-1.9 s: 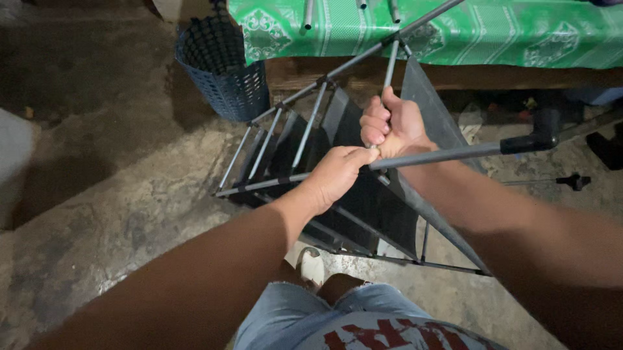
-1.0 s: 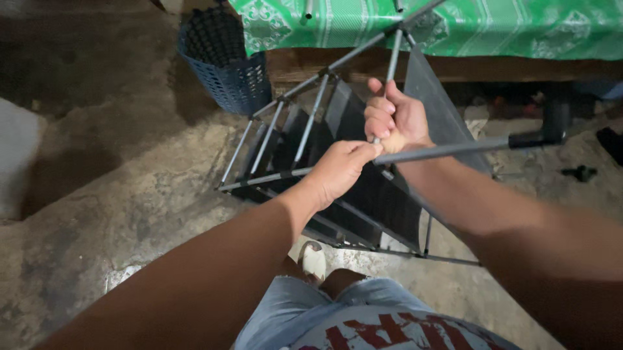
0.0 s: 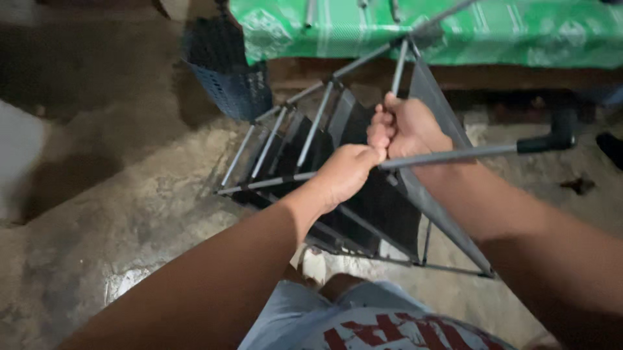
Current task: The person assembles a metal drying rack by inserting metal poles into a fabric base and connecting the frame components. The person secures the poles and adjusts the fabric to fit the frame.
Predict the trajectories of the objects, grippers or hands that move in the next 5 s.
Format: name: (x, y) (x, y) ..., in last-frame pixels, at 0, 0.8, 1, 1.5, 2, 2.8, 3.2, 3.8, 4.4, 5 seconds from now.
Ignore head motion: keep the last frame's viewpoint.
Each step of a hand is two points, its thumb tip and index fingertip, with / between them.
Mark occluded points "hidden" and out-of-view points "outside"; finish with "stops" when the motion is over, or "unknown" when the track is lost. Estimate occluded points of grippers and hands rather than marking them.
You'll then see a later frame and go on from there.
metal rack with dark fabric shelves: (358, 175) (358, 176) (360, 177) (361, 177) (361, 176) (359, 186) (352, 183) (351, 186) (340, 191) (340, 193)
short gray metal tube: (393, 93) (397, 94) (398, 97) (397, 99) (399, 99) (397, 101) (393, 100) (383, 110) (358, 116) (351, 119)
left hand: (381, 151)/(381, 169) (389, 155)/(384, 176) (388, 159)/(394, 172) (391, 162)/(392, 176) (386, 161)/(386, 176) (379, 163)/(378, 176) (371, 154)/(368, 171) (352, 164)/(357, 173) (329, 171)/(342, 152) (335, 168)/(341, 166)
right hand: (386, 96)/(383, 109) (399, 88)/(399, 107) (397, 89)/(395, 109) (396, 94)/(384, 104) (400, 92)/(387, 100) (396, 95)/(388, 108) (393, 100)/(387, 113) (377, 114)/(372, 120) (346, 122)/(352, 132) (352, 114)/(349, 124)

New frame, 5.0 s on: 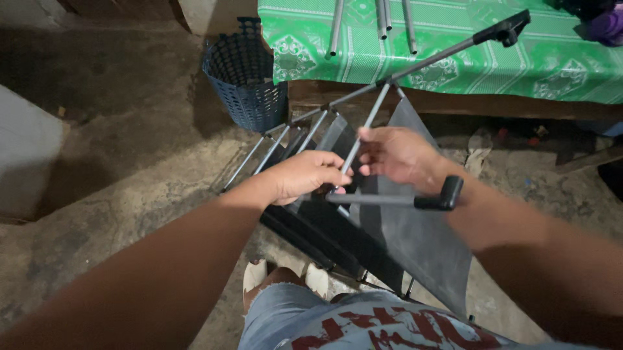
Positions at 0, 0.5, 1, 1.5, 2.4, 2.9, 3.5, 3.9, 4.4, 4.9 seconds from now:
metal rack with dark fabric shelves: (350, 204) (351, 201) (349, 198) (359, 196) (348, 203) (347, 201) (350, 193) (353, 188) stops
short gray metal tube: (363, 134) (351, 144) (346, 147) (355, 157) (369, 185) (374, 180) (397, 155) stops
left hand: (347, 180)/(353, 179) (333, 192)/(332, 186) (335, 177)/(338, 176) (357, 150)/(363, 146) (375, 103)/(374, 97) (376, 91)/(373, 84) (388, 78)/(380, 78) (390, 77)/(385, 81) stops
right hand: (364, 130)/(361, 139) (419, 76)/(428, 64) (427, 61)/(421, 61) (434, 63)/(427, 62) (418, 64)/(407, 68) (376, 125)/(370, 131) (382, 141)/(383, 133) (386, 132)/(376, 132) (388, 134)/(386, 144) (385, 137)/(384, 146)

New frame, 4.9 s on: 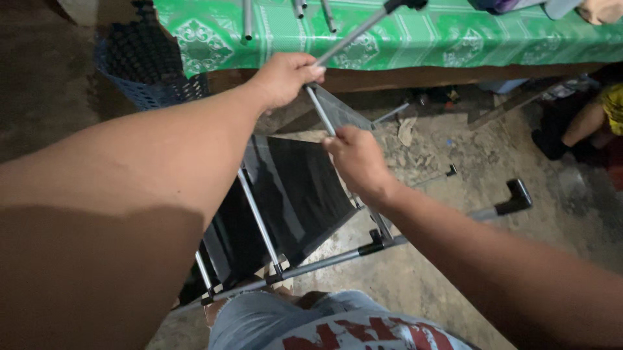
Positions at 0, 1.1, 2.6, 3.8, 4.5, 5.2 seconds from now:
metal rack with dark fabric shelves: (302, 192) (293, 192) (287, 188) (274, 183) (266, 178) (256, 171)
short gray metal tube: (345, 156) (330, 159) (326, 154) (363, 86) (348, 56) (334, 55)
left hand: (320, 71)/(321, 76) (309, 72)/(311, 77) (287, 73)/(286, 68) (264, 67)/(266, 58) (262, 65)/(262, 56) (267, 59)/(261, 54)
right hand: (325, 138)/(326, 148) (319, 152)/(322, 161) (331, 169)/(324, 163) (365, 88)/(349, 94) (349, 65)/(340, 56) (332, 66)/(329, 69)

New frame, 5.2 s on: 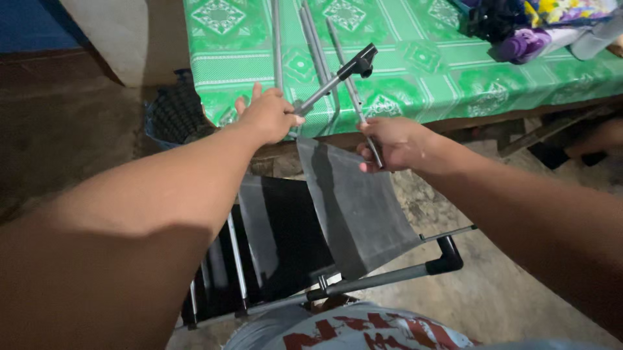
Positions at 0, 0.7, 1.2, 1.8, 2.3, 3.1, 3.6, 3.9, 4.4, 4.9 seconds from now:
metal rack with dark fabric shelves: (292, 224) (288, 221) (287, 224) (285, 229) (285, 230) (294, 237) (314, 237) (329, 237) (356, 243) (388, 236)
short gray metal tube: (362, 119) (355, 112) (348, 74) (345, 64) stops
left hand: (300, 123)/(294, 118) (296, 118)/(288, 110) (293, 120)/(288, 116) (292, 132)/(285, 123) (295, 131)/(285, 124) (312, 138)/(308, 127) (346, 143)/(338, 138) (367, 143)/(358, 139) (408, 157)/(403, 150) (458, 161)/(448, 160)
right hand: (360, 126)/(357, 128) (362, 132)/(358, 138) (369, 116)/(369, 104) (353, 145)/(350, 142) (346, 159)/(343, 159) (334, 163)/(331, 161) (358, 171)/(353, 166) (373, 173)/(368, 169) (386, 178)/(380, 163) (414, 169)/(410, 167)

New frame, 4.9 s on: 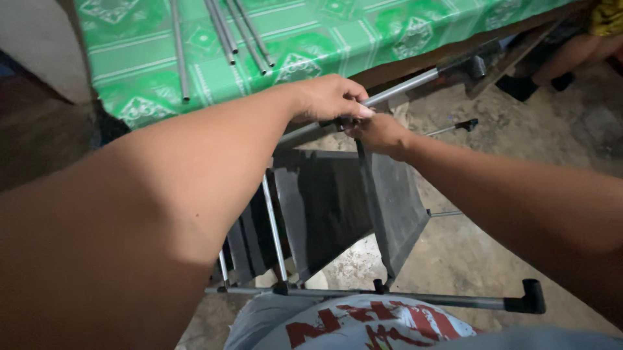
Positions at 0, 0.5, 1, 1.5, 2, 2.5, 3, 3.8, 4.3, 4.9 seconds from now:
metal rack with dark fabric shelves: (329, 206) (331, 199) (313, 196) (310, 195) (315, 190) (320, 201) (314, 206) (321, 209) (321, 200) (316, 202)
left hand: (369, 115)/(364, 116) (371, 120)/(364, 114) (344, 114)/(343, 107) (337, 123)/(339, 122) (353, 113)/(351, 113) (374, 126)/(375, 124) (361, 132)/(359, 124) (372, 144)/(361, 150) (372, 132)/(370, 135) (359, 129)/(359, 138)
right hand: (349, 132)/(347, 131) (356, 132)/(358, 129) (343, 129)/(348, 132) (335, 129)/(342, 132) (360, 125)/(360, 102) (389, 123)/(368, 123) (362, 145)/(357, 141) (355, 135)/(350, 135) (345, 120)/(346, 119) (358, 124)/(357, 121)

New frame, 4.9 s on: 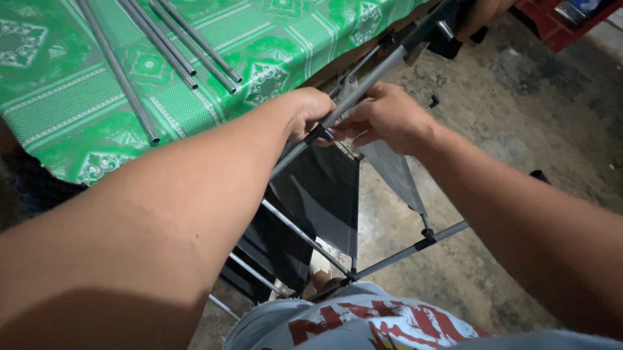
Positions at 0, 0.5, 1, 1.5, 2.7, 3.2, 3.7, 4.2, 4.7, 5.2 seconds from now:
left hand: (338, 113)/(341, 122) (325, 92)/(335, 98) (342, 110)/(324, 107) (325, 70)/(315, 94) (322, 69)/(307, 75) (319, 78)/(294, 32) (354, 90)/(372, 38) (386, 183)/(400, 153) (395, 202)/(394, 194) (395, 199)/(386, 194)
right hand: (350, 110)/(345, 106) (391, 164)/(385, 156) (423, 198)/(416, 163) (470, 208)/(476, 189) (470, 199)/(470, 188) (456, 184)/(452, 173) (439, 170)/(434, 157) (434, 152)/(434, 138) (435, 140)/(432, 121) (484, 117)/(470, 117)

